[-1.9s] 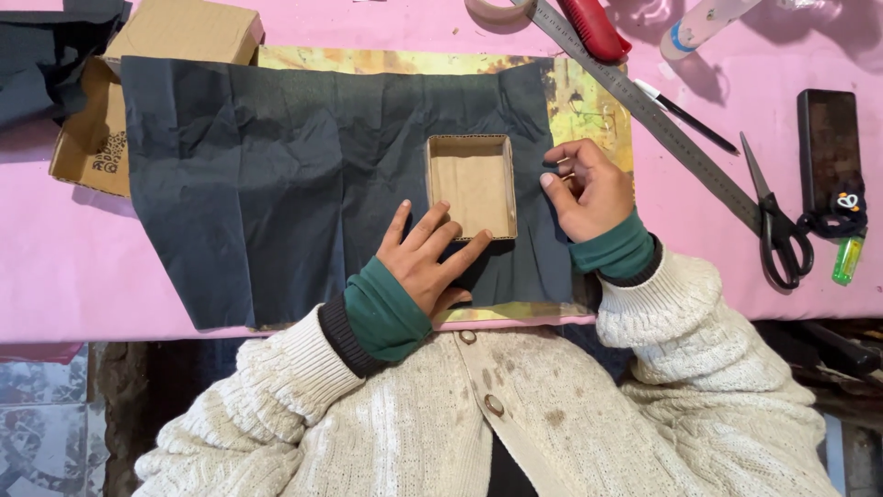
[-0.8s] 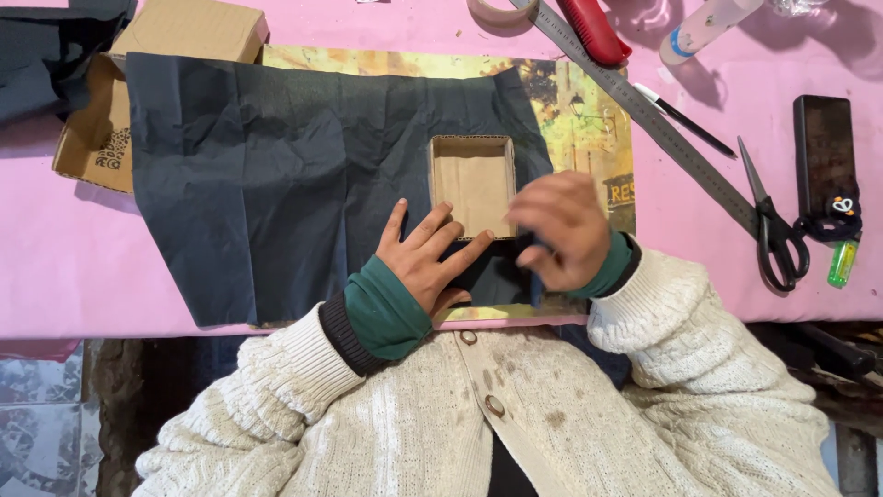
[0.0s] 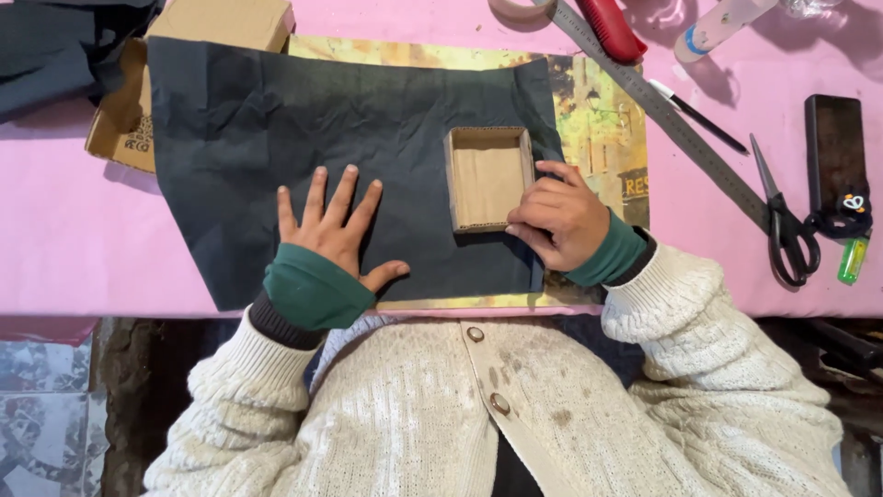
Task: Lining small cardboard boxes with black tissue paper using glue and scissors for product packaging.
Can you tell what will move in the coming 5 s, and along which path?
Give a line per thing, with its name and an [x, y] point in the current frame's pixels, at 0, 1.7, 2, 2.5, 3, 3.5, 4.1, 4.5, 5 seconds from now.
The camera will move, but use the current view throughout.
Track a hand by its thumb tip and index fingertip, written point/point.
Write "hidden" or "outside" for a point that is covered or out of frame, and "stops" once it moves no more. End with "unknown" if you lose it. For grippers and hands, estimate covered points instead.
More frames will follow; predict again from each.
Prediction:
large black tissue paper sheet: [352, 166] [372, 175] [372, 175] [372, 175] [372, 175] [392, 178] stops
black-handled scissors: [780, 213] [773, 203] [768, 210] [770, 230] [720, 310] [518, 340] [495, 355] [479, 348] [467, 317]
left hand: [406, 274]/[378, 185] [416, 272]/[382, 189] [413, 270]/[379, 187] [416, 278]/[383, 194] [424, 279]/[400, 229] [417, 290]/[423, 274] [409, 291]/[414, 275] [412, 274]/[414, 268] [430, 248]/[424, 258]
right hand: [507, 224]/[510, 219] [767, 252]/[800, 217] [775, 242]/[783, 211] [763, 275]/[780, 263] [725, 350]/[722, 291] [550, 361]/[508, 394] [516, 367]/[496, 416] [495, 364]/[479, 406] [465, 335]/[445, 364]

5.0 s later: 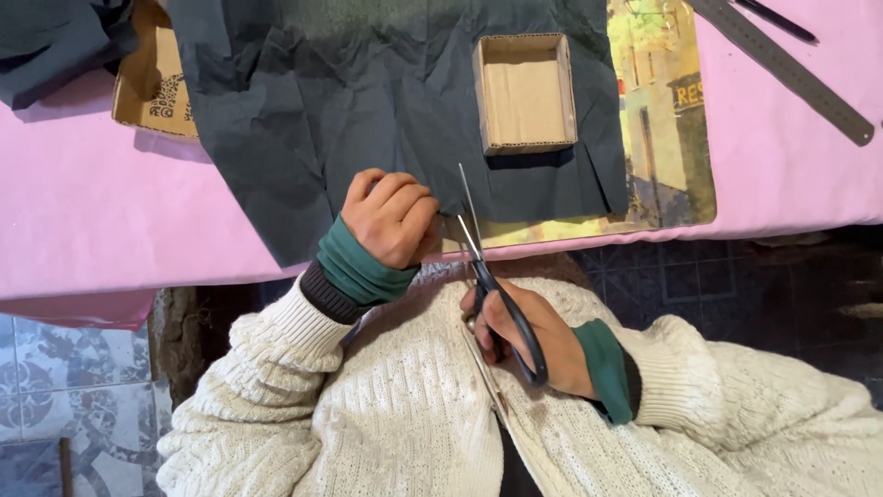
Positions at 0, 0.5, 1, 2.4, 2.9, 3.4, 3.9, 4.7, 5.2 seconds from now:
large black tissue paper sheet: [386, 113] [384, 113] [385, 113] [373, 94] [374, 94] [372, 99] [366, 98] [360, 94] [358, 96]
black-handled scissors: [484, 276] [461, 256] [466, 253] [456, 192] [452, 189] [445, 176] [445, 168] [438, 143] [434, 121]
left hand: [437, 200]/[432, 208] [428, 205]/[433, 214] [428, 203]/[432, 214] [418, 198]/[429, 201] [424, 206]/[425, 204] [423, 209]/[421, 207] [420, 208]/[420, 204] stops
right hand: [485, 291]/[467, 316] [456, 264]/[440, 300] [465, 262]/[454, 301] [451, 199]/[458, 253] [446, 194]/[448, 252] [428, 177]/[436, 228] [430, 175]/[442, 221] [425, 150]/[437, 199] [420, 129]/[433, 181]

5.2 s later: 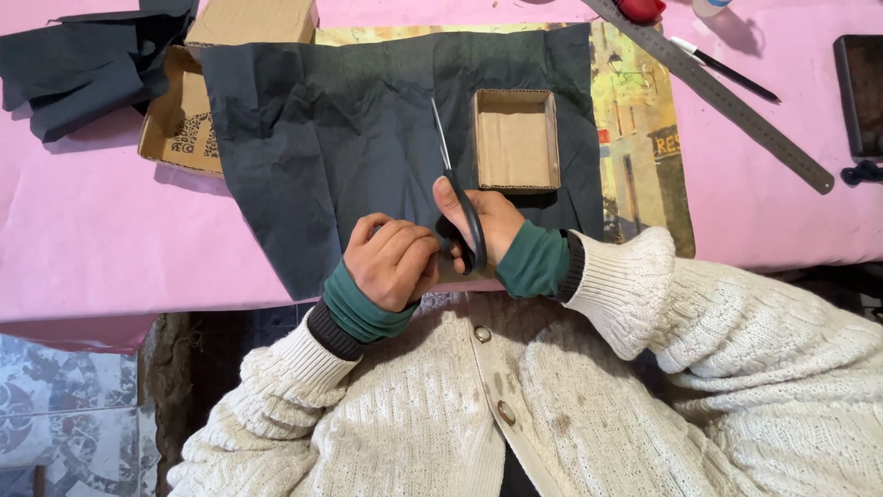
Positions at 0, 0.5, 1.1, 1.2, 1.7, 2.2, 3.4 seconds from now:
large black tissue paper sheet: [390, 152] [387, 152] [385, 151] [386, 152] [379, 152] [370, 153] [326, 170]
black-handled scissors: [450, 178] [446, 167] [443, 154] [443, 149] [434, 137] [429, 125] [414, 106]
right hand: [437, 184]/[445, 230] [433, 169]/[444, 216] [427, 162]/[444, 210] [427, 158]/[445, 207] [421, 147]/[444, 197] [415, 135]/[442, 187] [398, 118]/[435, 160]

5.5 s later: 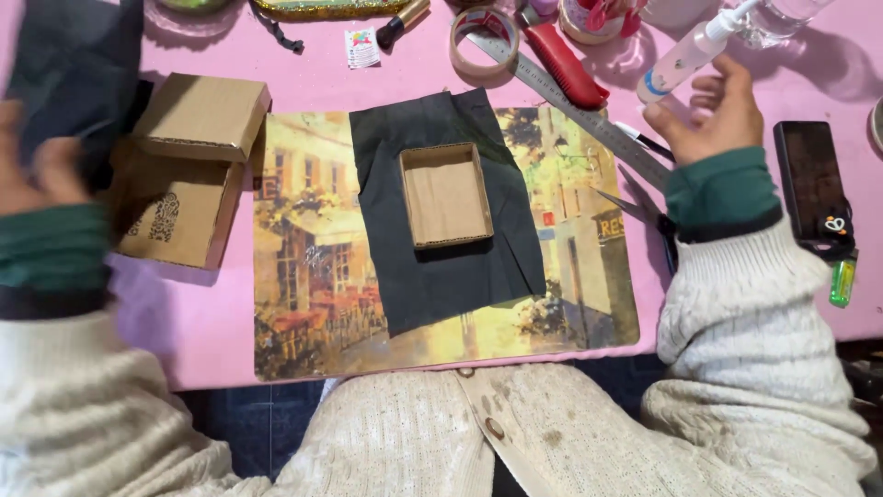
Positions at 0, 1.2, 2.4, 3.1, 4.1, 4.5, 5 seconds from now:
small square cardboard tray: [446, 196] [433, 129] [452, 228] [478, 251] [463, 223] stops
large black tissue paper sheet: [76, 83] [94, 161] stops
small black tissue paper piece: [448, 262] [448, 262] [525, 123] [499, 120] stops
clear glue bottle with blue label: [687, 58] hidden [703, 69] [586, 121] [475, 139] [474, 154] [458, 174]
left hand: [57, 150]/[15, 112] [394, 204]/[398, 170] [404, 195]/[420, 199] [433, 310]/[435, 176] [435, 280]/[420, 165] stops

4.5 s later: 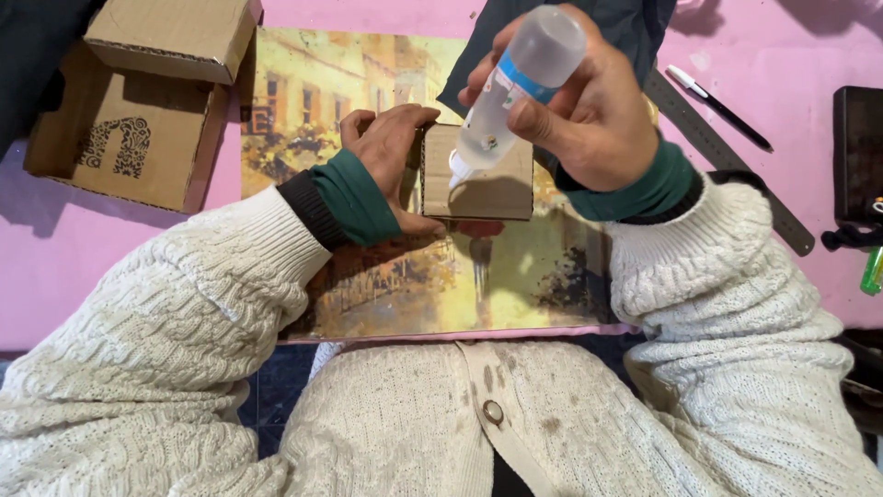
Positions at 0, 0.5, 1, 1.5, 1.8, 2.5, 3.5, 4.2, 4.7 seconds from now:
clear glue bottle with blue label: [515, 91] [489, 115] [487, 130] [477, 112] [457, 68] [515, 67] [575, 98] [554, 152] [507, 144]
right hand: [513, 120]/[503, 46] [471, 167]/[470, 89] [455, 183]/[474, 105] [446, 162]/[467, 84] [419, 119]/[454, 39] [478, 109]/[516, 38] [538, 134]/[581, 70] [519, 196]/[552, 133] [471, 189]/[501, 126]

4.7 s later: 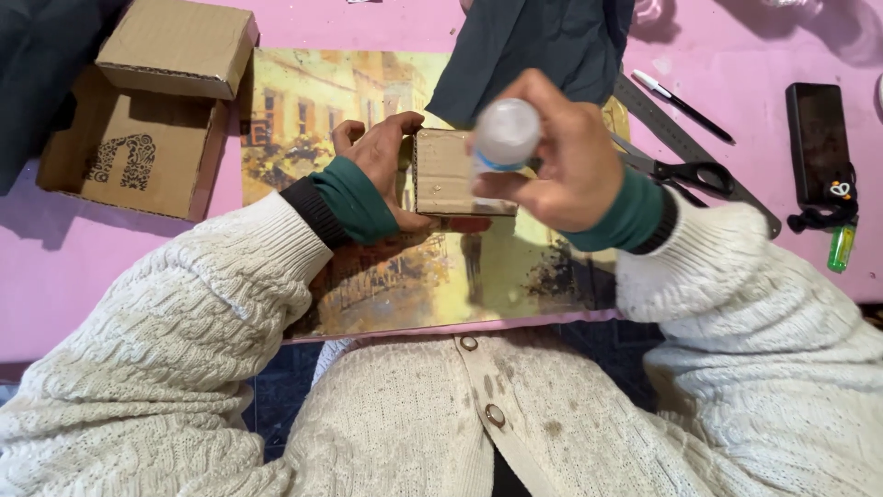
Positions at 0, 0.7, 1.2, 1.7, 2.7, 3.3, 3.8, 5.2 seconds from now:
small square cardboard tray: [459, 174] [438, 203] [458, 194] [461, 194] [467, 179] stops
clear glue bottle with blue label: [502, 145] [431, 139] [437, 110] [442, 111] [494, 87] [536, 76] [500, 70] [564, 133]
left hand: [433, 222]/[418, 117] [426, 225]/[420, 119] [417, 230]/[418, 118] [420, 230]/[418, 118] [430, 228]/[419, 123] stops
right hand: [468, 190]/[496, 127] [402, 192]/[424, 116] [401, 166]/[434, 90] [406, 155]/[442, 83] [449, 122]/[494, 60] [497, 112]/[542, 52] [470, 103]/[505, 40] [526, 173]/[568, 111]

